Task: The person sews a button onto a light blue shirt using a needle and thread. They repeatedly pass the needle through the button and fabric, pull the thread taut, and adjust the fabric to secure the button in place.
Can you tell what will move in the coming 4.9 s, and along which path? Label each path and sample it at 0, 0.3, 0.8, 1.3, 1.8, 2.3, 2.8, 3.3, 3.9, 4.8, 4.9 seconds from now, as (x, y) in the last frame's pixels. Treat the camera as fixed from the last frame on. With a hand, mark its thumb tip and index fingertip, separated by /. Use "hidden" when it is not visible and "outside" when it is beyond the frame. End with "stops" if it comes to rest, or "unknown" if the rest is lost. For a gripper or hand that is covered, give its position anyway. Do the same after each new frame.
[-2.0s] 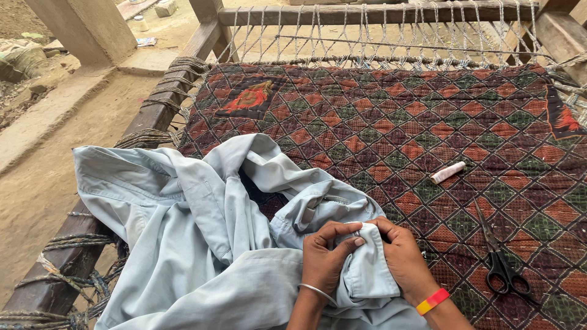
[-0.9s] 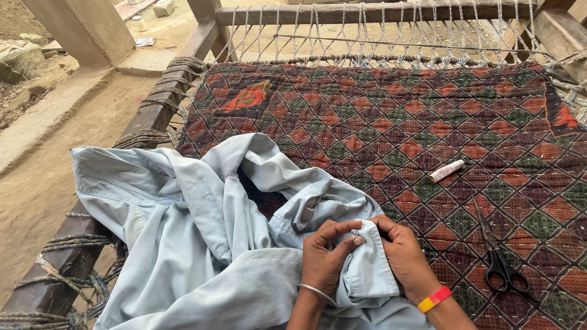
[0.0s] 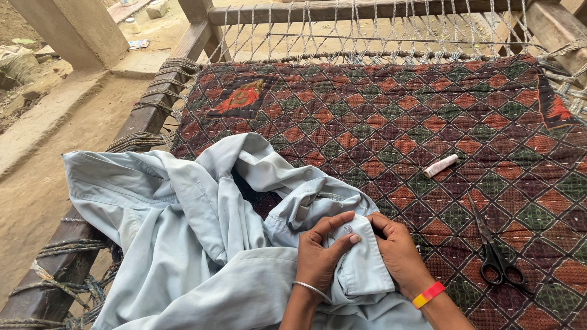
sewing needle with thread: hidden hidden hidden hidden hidden hidden hidden hidden (360, 232) (401, 184) (407, 178)
right hand: (358, 233)/(351, 230) (360, 231)/(353, 229) (358, 232)/(351, 230) (359, 230)/(349, 227) (362, 227)/(355, 219) (364, 224)/(361, 218) (373, 216)/(365, 211) (354, 233)/(356, 230) (352, 234)/(357, 228) (401, 190)/(397, 189) (412, 184)/(406, 181)

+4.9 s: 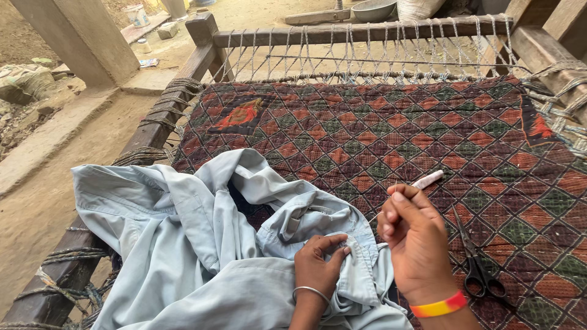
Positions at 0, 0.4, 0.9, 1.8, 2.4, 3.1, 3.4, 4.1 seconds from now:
sewing needle with thread: (394, 190) (381, 191) (353, 218) (347, 241) hidden hidden hidden hidden
left hand: (348, 250)/(344, 237) (346, 248)/(344, 237) (347, 249)/(341, 229) (349, 253)/(343, 228) (342, 253)/(350, 235) (334, 253)/(339, 228) (337, 256)/(344, 236) (338, 256)/(338, 239)
right hand: (398, 196)/(393, 193) (387, 198)/(382, 195) (357, 220)/(354, 220) (353, 244)/(351, 241) (349, 248)/(354, 248) (337, 249)/(343, 248) (342, 246)/(350, 243) (351, 242)/(342, 249)

